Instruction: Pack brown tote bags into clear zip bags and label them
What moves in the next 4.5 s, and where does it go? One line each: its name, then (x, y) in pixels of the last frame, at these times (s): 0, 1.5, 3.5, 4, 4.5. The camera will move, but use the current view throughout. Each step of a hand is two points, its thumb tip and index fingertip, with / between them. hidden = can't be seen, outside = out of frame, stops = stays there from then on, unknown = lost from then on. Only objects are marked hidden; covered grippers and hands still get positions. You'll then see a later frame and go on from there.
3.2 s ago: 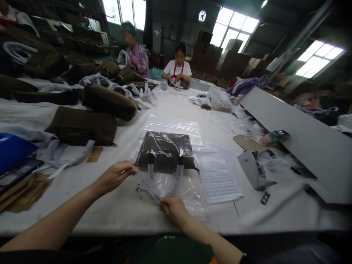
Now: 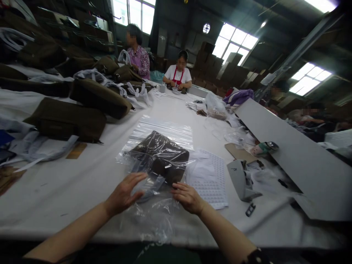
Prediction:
brown tote bag: (159, 156) (156, 164) hidden hidden (156, 164)
piece of clear tape: hidden hidden (261, 190) (260, 190) (250, 183)
left hand: (144, 192)/(148, 177) (124, 203)/(125, 207) unknown
right hand: (177, 197)/(171, 199) (179, 188)/(176, 190) (268, 190)/(269, 190) (266, 185)/(265, 185) (249, 183)/(253, 189)

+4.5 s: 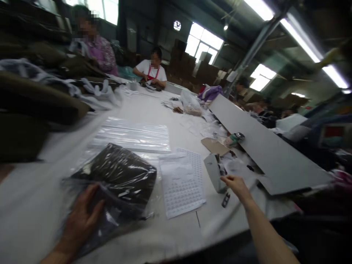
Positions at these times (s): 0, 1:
brown tote bag: (115, 180) (98, 190)
clear plastic zip bag: (113, 191) (94, 204)
piece of clear tape: (222, 177) (121, 150)
left hand: (101, 202)/(95, 185) (64, 212)/(64, 198)
right hand: (221, 178)/(224, 183) (122, 164)/(120, 153)

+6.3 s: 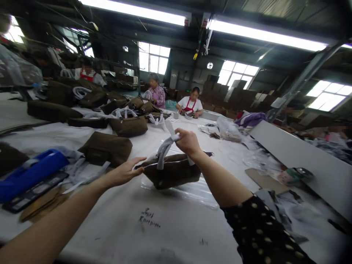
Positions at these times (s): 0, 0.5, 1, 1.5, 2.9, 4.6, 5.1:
brown tote bag: (172, 171) (180, 205) (181, 221) (182, 228) (178, 211) (197, 191) (197, 191)
clear plastic zip bag: (184, 187) (184, 187) (184, 187) (184, 187) (184, 187) (184, 162) (183, 169)
right hand: (176, 138)/(175, 137) outside outside (191, 236)/(184, 223) (178, 196)/(180, 183) (189, 175)/(192, 170) (199, 173)/(195, 170)

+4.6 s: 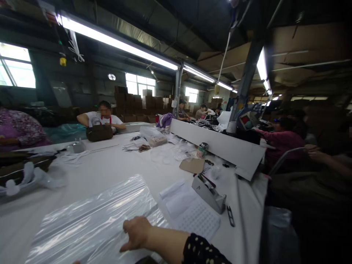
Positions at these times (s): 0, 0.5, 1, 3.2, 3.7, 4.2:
brown tote bag: (144, 261) (144, 261) (144, 261) outside outside outside
clear plastic zip bag: (105, 235) (102, 260) outside outside outside outside
right hand: (122, 249)/(126, 232) (132, 238)/(126, 237) (154, 233)/(147, 240) outside outside (178, 189)/(181, 185)

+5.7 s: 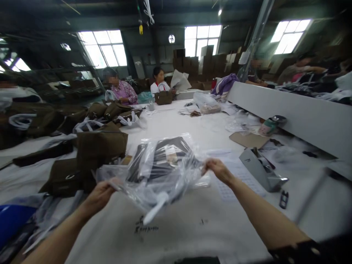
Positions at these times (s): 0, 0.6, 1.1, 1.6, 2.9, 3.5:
brown tote bag: (162, 161) (166, 183) (166, 183) (166, 183) (166, 183) (163, 194)
clear plastic zip bag: (157, 176) (162, 211) (173, 193) (173, 193) (173, 193) (167, 213)
white sheet of label stickers: (237, 176) (237, 176) (232, 172) (231, 174) (219, 171) (219, 171)
small label sticker: hidden hidden hidden hidden (227, 170) (139, 176)
left hand: (121, 183)/(119, 188) (132, 226)/(147, 217) (216, 166)/(215, 168) (222, 167)/(225, 168) (208, 177)/(206, 167) (155, 205)/(156, 191)
right hand: (204, 159)/(203, 167) (227, 200)/(221, 197) (240, 196)/(236, 187) (238, 178)/(236, 174) (228, 170)/(228, 174) (139, 175)/(141, 176)

